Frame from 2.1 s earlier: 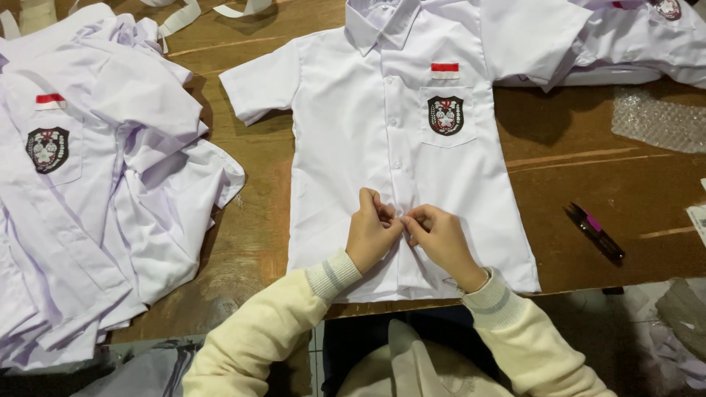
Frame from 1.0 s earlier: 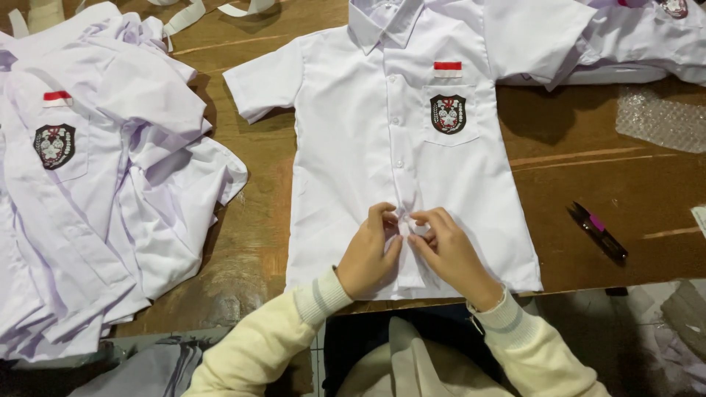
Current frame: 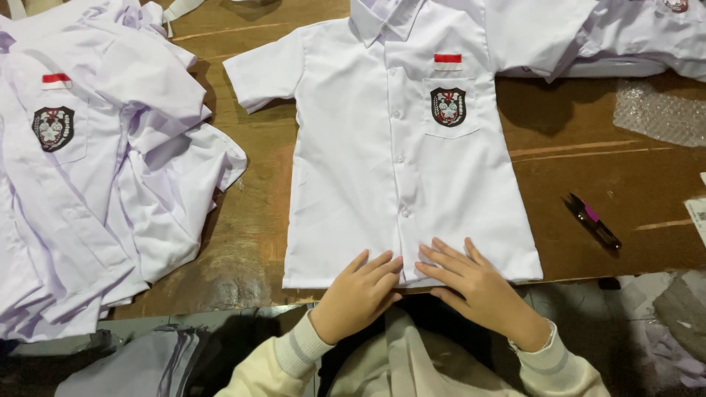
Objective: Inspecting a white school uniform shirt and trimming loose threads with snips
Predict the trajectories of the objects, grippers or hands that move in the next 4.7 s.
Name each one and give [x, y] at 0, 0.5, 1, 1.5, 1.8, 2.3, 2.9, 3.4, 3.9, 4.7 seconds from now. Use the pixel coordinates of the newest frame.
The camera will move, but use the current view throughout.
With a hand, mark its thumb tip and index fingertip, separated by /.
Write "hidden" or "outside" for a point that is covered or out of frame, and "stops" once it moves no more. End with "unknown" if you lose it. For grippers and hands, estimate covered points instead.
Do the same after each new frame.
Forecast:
left hand: [399, 295]/[394, 280] [406, 166]/[408, 146] [407, 161]/[410, 133] [407, 163]/[410, 133] [407, 161]/[410, 133] [399, 148]/[408, 128] [407, 175]/[406, 150] [408, 186]/[408, 137] [404, 190]/[408, 134] [403, 160]/[410, 133]
right hand: [435, 290]/[414, 265] [405, 278]/[401, 266] [410, 270]/[407, 277] [400, 286]/[400, 255] [374, 273]/[391, 220] [380, 314]/[391, 249] [431, 254]/[424, 210] [397, 206]/[400, 164] [402, 206]/[399, 180] [421, 182]/[419, 155]

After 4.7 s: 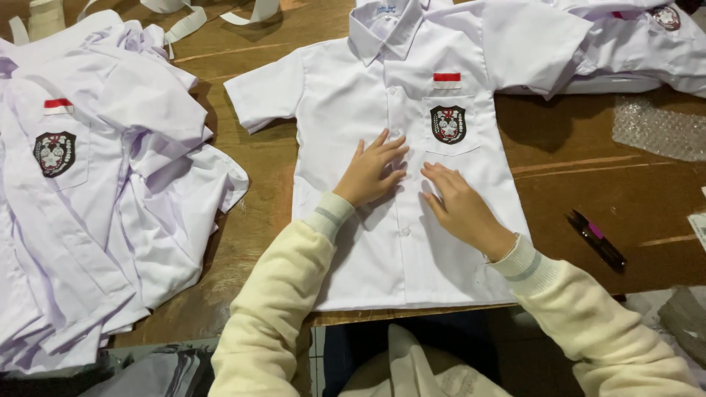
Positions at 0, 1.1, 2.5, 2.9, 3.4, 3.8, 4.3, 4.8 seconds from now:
left hand: [404, 174]/[410, 148] [377, 155]/[377, 130] [285, 293]/[263, 289] [340, 283]/[332, 274] [311, 287]/[294, 304] [314, 295]/[295, 309] [296, 300]/[268, 297] [292, 304]/[271, 296]
right hand: [423, 197]/[420, 170] [414, 221]/[403, 193] [319, 170]/[303, 151] [304, 114]/[306, 109] [297, 109]/[290, 107] [303, 111]/[292, 104] [283, 144]/[284, 144] [295, 202]/[290, 205]

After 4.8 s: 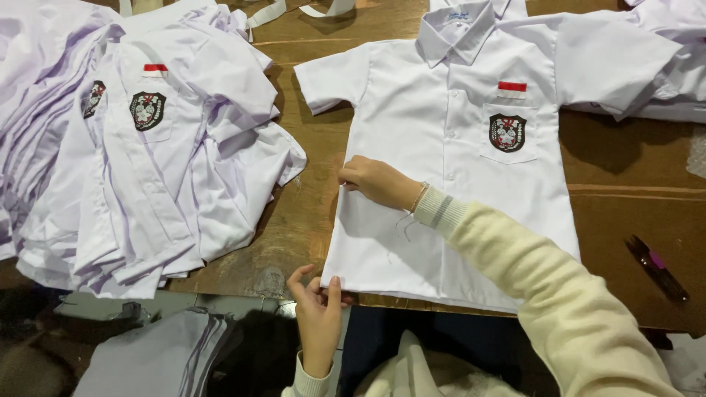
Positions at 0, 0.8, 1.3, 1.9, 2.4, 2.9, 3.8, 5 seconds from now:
white short-sleeved uniform shirt with badge: [450, 165] [457, 173] [460, 172] [461, 174] [461, 184] [461, 190] [458, 179] [455, 176]
left hand: [335, 279]/[316, 269] [326, 274]/[303, 263] [332, 278]/[305, 260] [329, 277]/[300, 262] [329, 293]/[312, 282] [408, 317]/[419, 319] [402, 351]/[400, 349] [419, 342]/[429, 319]
right hand: [348, 185]/[345, 187] [594, 364]/[617, 395] [651, 345]/[636, 342] [594, 306]/[595, 316] [582, 310]/[606, 303] [656, 280]/[684, 264] [416, 298]/[421, 291] [498, 376]/[490, 334]

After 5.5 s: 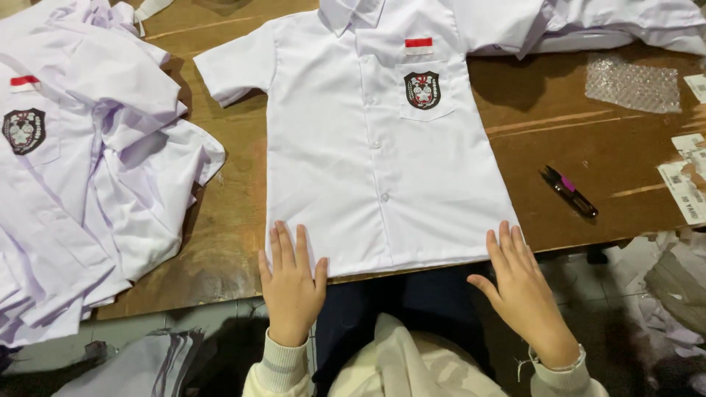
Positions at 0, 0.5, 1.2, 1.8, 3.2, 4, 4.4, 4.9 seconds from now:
left hand: [325, 258]/[299, 225] [398, 258]/[402, 223] [397, 274]/[409, 240] [391, 275]/[402, 244] [223, 101]/[223, 85] [196, 67]/[194, 80] [211, 56]/[205, 53] [212, 62]/[201, 5]
right hand: [470, 279]/[490, 232] [440, 231]/[464, 189] [456, 192]/[485, 158] [472, 143]/[488, 122] [515, 15]/[524, 13] [525, 17]/[524, 14] [520, 11]/outside [520, 13]/[530, 3]

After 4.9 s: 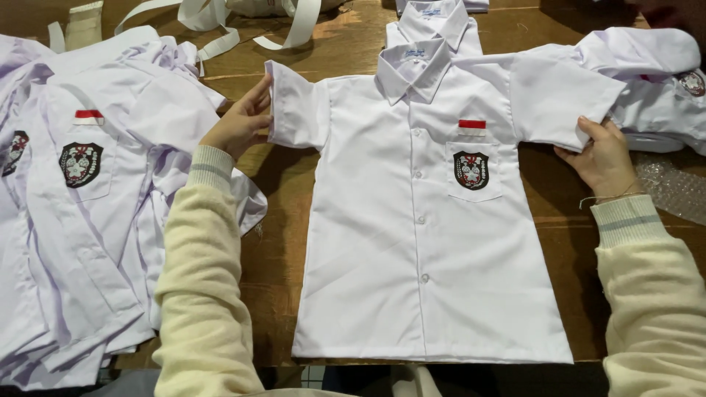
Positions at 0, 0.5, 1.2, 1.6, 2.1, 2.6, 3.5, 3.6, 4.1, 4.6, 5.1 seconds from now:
black and purple thread snips: [616, 304] [616, 304] [616, 304] [616, 304] [610, 291] [604, 285] [432, 187] [396, 167] [332, 128] stops
left hand: [272, 126]/[271, 73] [286, 98]/[275, 76] [331, 124]/[325, 113] [307, 121]/[307, 121] [294, 117]/[294, 117] [291, 116]/[293, 117] [309, 151]/[304, 140] [310, 149]/[306, 141] [305, 140]/[309, 133] [301, 141]/[312, 130] [307, 152]/[312, 134]
right hand: [579, 119]/[589, 111] [571, 134]/[596, 124] [540, 173]/[584, 146] [627, 242]/[676, 216] [608, 297]/[630, 277] [597, 294]/[611, 278] [417, 205]/[419, 194] [379, 183]/[385, 176] [319, 137]/[322, 134] [310, 142]/[317, 138] [317, 134]/[323, 135]

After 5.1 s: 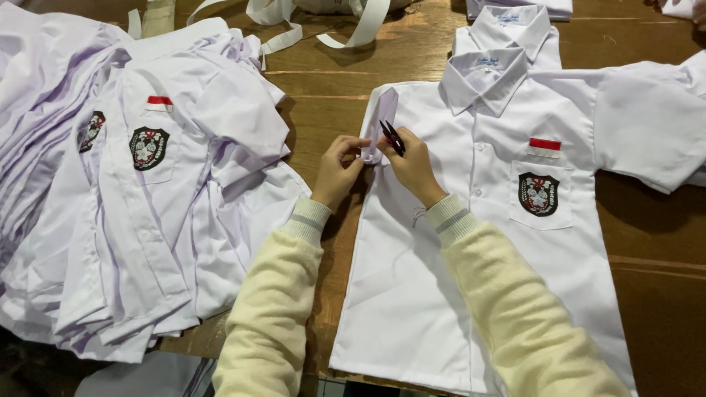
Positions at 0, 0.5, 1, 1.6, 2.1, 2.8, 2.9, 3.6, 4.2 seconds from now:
black and purple thread snips: [393, 138] [388, 144] [388, 144] [386, 137] [379, 149] stops
left hand: [362, 159]/[370, 141] [361, 154]/[367, 137] [371, 159]/[369, 153] [353, 141]/[351, 140] [352, 140]/[349, 136] [352, 137]/[350, 135] [352, 137]/[350, 135] [356, 140]/[356, 140] [356, 140]/[355, 140]
right hand: [375, 141]/[381, 143] [368, 153]/[375, 150] [371, 147]/[381, 148] [378, 138]/[377, 131] [369, 153]/[374, 142] stops

